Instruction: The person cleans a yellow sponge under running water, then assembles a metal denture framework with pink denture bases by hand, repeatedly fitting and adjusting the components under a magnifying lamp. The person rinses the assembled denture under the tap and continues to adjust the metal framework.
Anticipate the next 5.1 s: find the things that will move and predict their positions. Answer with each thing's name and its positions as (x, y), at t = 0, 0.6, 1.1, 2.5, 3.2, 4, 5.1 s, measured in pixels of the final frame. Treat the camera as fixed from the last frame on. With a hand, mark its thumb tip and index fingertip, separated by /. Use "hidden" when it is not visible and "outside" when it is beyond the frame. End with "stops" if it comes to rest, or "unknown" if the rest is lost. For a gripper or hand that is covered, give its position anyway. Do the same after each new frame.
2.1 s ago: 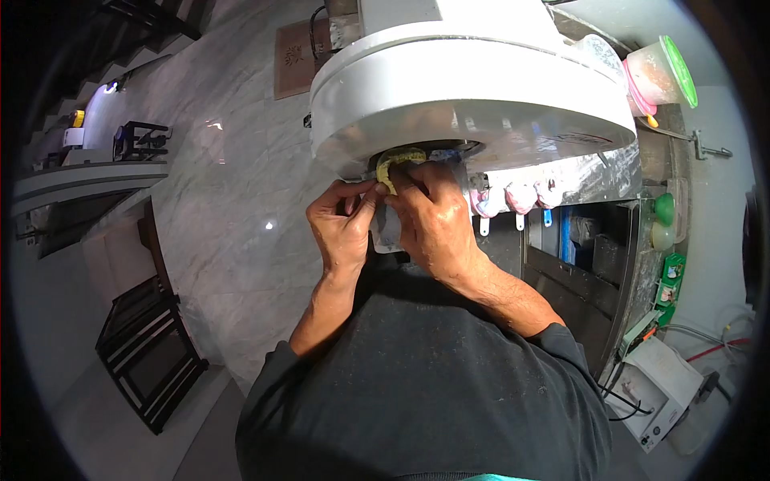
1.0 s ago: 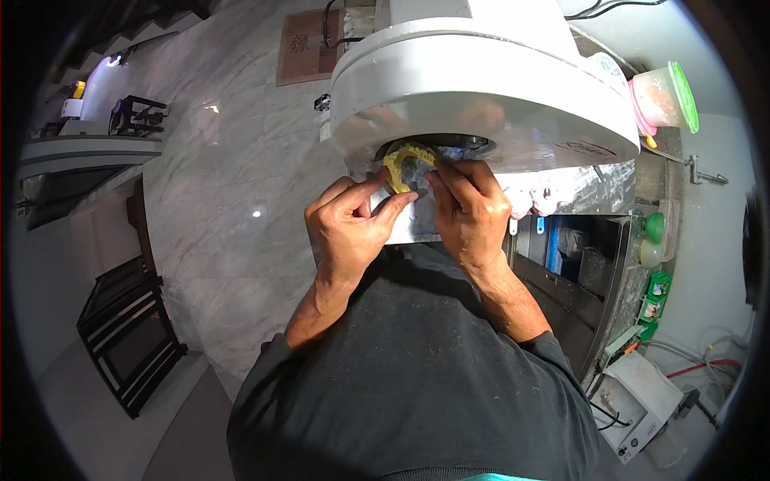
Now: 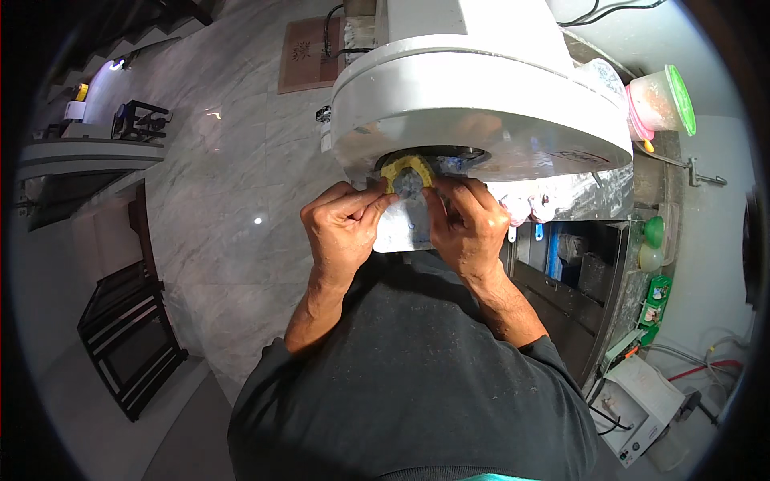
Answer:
yellow horseshoe-shaped dental cast: (407, 168) (405, 167) (410, 169) (405, 177) (408, 175) (522, 227) (655, 198)
yellow solid dental cast: hidden hidden hidden hidden hidden (569, 180) (541, 167)
left hand: (390, 195)/(381, 185) (376, 183)/(358, 186) (378, 175)/(353, 192) (348, 182)/(330, 206) (331, 190)/(317, 215) (351, 256)/(344, 255) (499, 161)/(502, 149)
right hand: (432, 192)/(438, 181) (419, 203)/(428, 192) (413, 205)/(427, 200) (414, 209)/(413, 183) (404, 197)/(417, 177) (521, 249)/(526, 235) (653, 185)/(652, 182)

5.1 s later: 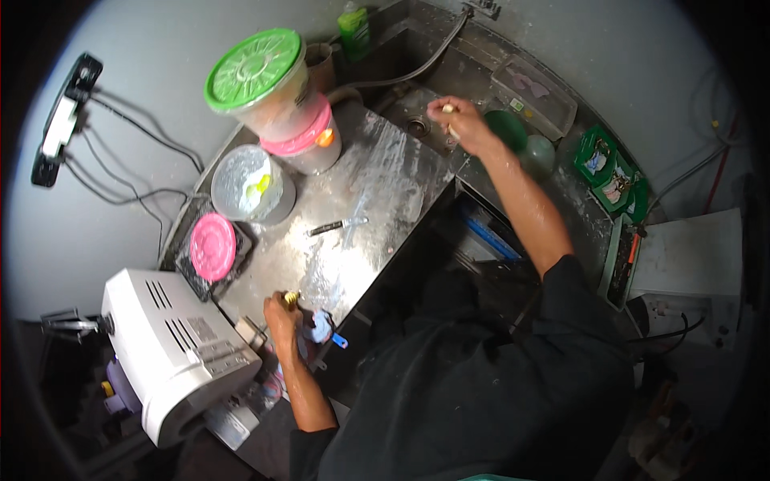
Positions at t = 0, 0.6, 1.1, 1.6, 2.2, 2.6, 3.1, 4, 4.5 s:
yellow horseshoe-shaped dental cast: (450, 115) (443, 17) (462, 10) (453, 46) (428, 53) (412, 57) (409, 71) hidden hidden
yellow solid dental cast: (291, 298) (300, 297) (367, 165) (417, 75) hidden hidden hidden (405, 71) (428, 66)
left hand: (291, 304)/(284, 295) (301, 310)/(295, 295) (350, 190)/(352, 189) (389, 83)/(399, 77) (379, 66)/(391, 69) (390, 56)/(403, 59) (400, 75)/(414, 74) (407, 76)/(401, 80) (404, 65)/(414, 73)
right hand: (429, 112)/(428, 108) (434, 4)/(431, 6) (454, 10)/(452, 8) (445, 47)/(448, 42) (391, 62)/(392, 66) (409, 58)/(411, 57) (409, 74)/(411, 70) (403, 62)/(407, 75) (440, 62)/(440, 59)

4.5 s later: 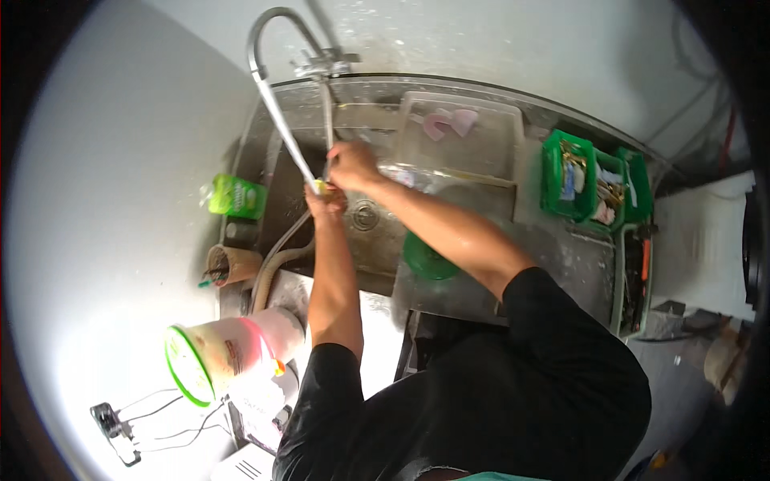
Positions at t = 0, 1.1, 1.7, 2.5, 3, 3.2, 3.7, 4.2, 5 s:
yellow horseshoe-shaped dental cast: hidden hidden (300, 218) (321, 209) (323, 189) (351, 119) (350, 86) (349, 95) (314, 164)
yellow solid dental cast: (321, 186) (333, 214) (330, 217) (324, 223) (323, 202) (325, 182) (323, 172) (327, 185) (338, 178)
left hand: (307, 178)/(321, 179) (311, 207)/(332, 198) (261, 237)/(294, 211) (307, 232)/(313, 223) (302, 203)/(315, 187) (309, 183)/(315, 169) (305, 178)/(311, 162) (305, 197)/(313, 182) (305, 198)/(315, 184)
right hand: (331, 169)/(329, 162) (347, 65)/(359, 58) (286, 229)/(295, 215) (313, 221)/(303, 215) (321, 201)/(306, 190) (343, 129)/(338, 109) (343, 94)/(336, 66) (344, 103)/(338, 62) (308, 176)/(312, 175)

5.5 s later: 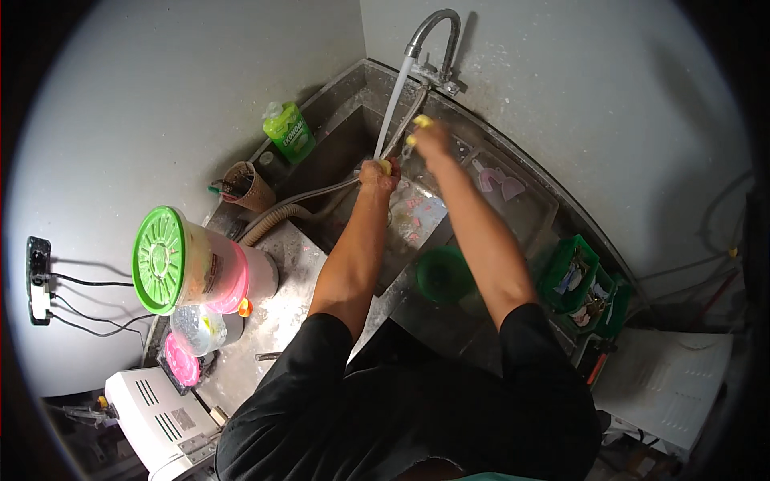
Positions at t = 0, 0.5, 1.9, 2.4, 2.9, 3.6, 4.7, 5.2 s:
yellow horseshoe-shaped dental cast: (419, 127) (456, 85) (346, 182) (355, 156) (524, 287) (604, 306) hidden (604, 321)
yellow solid dental cast: (384, 167) (368, 213) hidden (331, 157) (510, 287) (598, 313) hidden hidden
brass articulator with pink denture models: (590, 307) (590, 307) (590, 307) (590, 307) (590, 307) (590, 307) (596, 305) (604, 300)
left hand: (370, 159)/(377, 156) (360, 201)/(365, 201) (293, 173)/(330, 165) (282, 178)/(298, 165) (267, 207)/(274, 198) (275, 207)/(283, 200) (277, 228)/(282, 220) (312, 231)/(316, 223)
right hand: (413, 127)/(414, 124) (459, 78)/(445, 78) (315, 181)/(323, 180) (315, 179)/(321, 155) (496, 294)/(501, 274) (602, 315)/(604, 302) (596, 300)/(601, 297) (617, 281)/(618, 284)

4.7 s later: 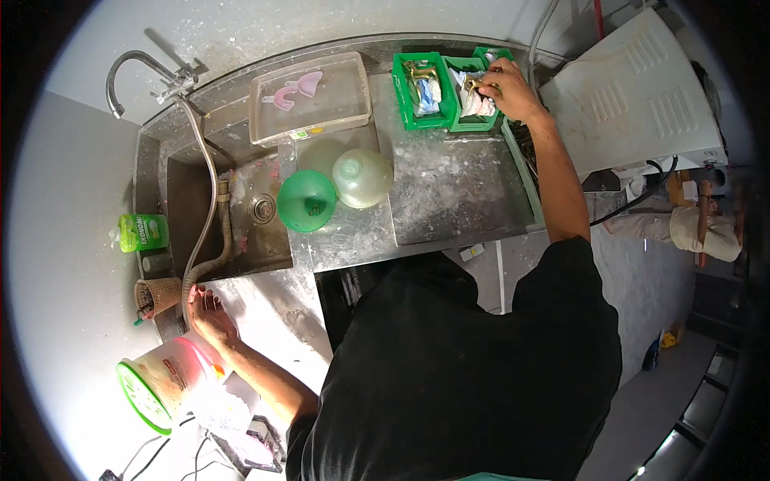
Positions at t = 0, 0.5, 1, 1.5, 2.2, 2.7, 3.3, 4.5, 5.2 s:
brass articulator with pink denture models: (476, 93) (479, 81) (421, 89) (248, 264) (258, 346) (286, 382) (339, 459) outside outside
left hand: (193, 294)/(193, 285) (208, 272)/(207, 264) (267, 246)/(270, 236) (226, 283)/(236, 243) (253, 367)/(249, 343) (275, 387)/(292, 364) (335, 460)/(326, 454) outside outside/(337, 477)
right hand: (483, 90)/(485, 84) (484, 58)/(491, 61) (433, 65)/(429, 76) (243, 231)/(260, 241) (239, 318)/(247, 319) (259, 366)/(265, 360) (336, 445)/(309, 438) outside outside

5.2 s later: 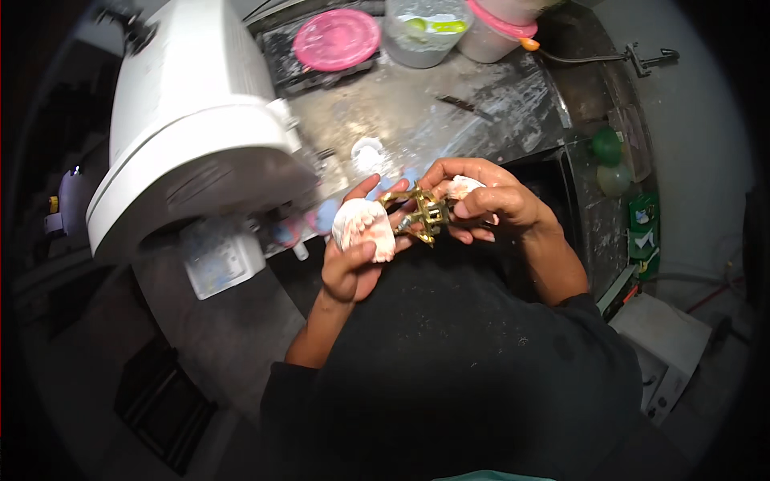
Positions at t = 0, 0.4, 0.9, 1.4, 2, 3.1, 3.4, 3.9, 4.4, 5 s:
brass articulator with pink denture models: (415, 216) (484, 167) (477, 182) (488, 157) (410, 232) (233, 242) (235, 242) (230, 246) stops
left hand: (371, 245)/(380, 175) (460, 187)/(455, 146) (465, 199)/(453, 161) (468, 168)/(450, 136) (370, 278)/(347, 212) (231, 264)/(206, 259) (232, 264)/(206, 258) (228, 261)/(202, 256) (227, 262)/(202, 255) (222, 263)/(203, 253)
right hand: (460, 208)/(427, 195) (590, 62)/(587, 56) (620, 49)/(624, 45) (639, 52)/(640, 48) (463, 243)/(439, 213) (255, 262)/(225, 228) (251, 257)/(223, 225) (246, 259)/(222, 227) (245, 261)/(222, 227) (252, 281)/(228, 244)

